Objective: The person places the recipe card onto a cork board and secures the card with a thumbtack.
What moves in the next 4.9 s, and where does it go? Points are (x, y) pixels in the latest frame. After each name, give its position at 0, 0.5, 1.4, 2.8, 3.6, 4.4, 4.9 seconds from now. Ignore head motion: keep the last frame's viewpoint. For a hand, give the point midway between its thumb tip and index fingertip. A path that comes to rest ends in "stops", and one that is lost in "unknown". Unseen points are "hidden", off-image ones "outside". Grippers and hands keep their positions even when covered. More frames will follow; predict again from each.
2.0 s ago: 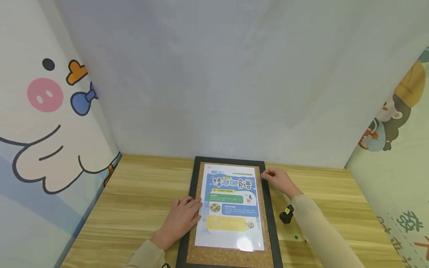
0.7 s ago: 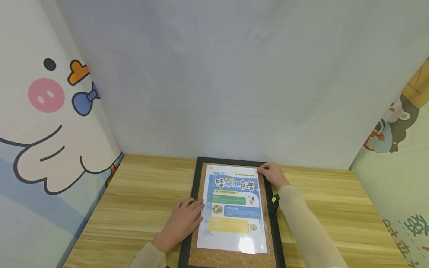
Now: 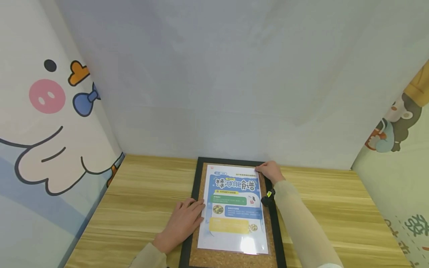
right hand: (252, 168) (252, 168) (252, 168) (252, 168) (252, 168) (258, 170) (266, 177)

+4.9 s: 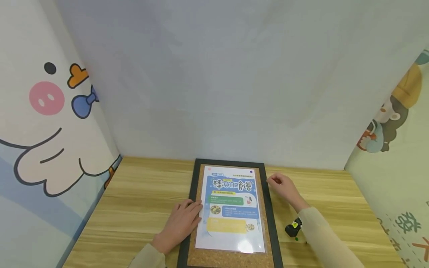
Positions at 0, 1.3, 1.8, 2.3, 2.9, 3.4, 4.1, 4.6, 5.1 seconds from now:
blue thumbtack: hidden (307, 243) (307, 243) hidden hidden hidden hidden hidden (296, 236)
right hand: (262, 178) (289, 209) (294, 224) (295, 232) (296, 233) (297, 234) (295, 233) (295, 232) (289, 228)

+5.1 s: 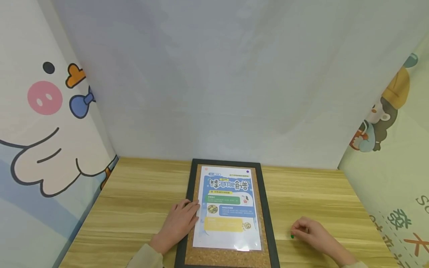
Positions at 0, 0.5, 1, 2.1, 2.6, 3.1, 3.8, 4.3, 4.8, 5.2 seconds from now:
blue thumbtack: (292, 234) (282, 233) (271, 230) (241, 230) (228, 233) (216, 239) (203, 242) stops
right hand: (285, 226) (275, 224) (264, 222) (236, 222) (223, 225) (211, 230) (199, 233) stops

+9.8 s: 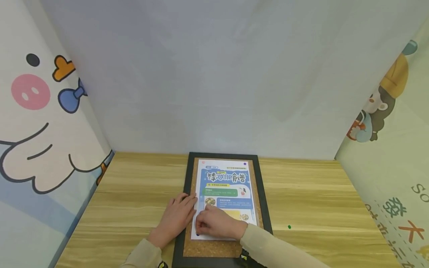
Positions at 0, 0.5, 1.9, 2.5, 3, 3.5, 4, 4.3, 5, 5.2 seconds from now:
right hand: (195, 225) (203, 222) (258, 211) (276, 215) (280, 218) (283, 219) (284, 219) (285, 219) stops

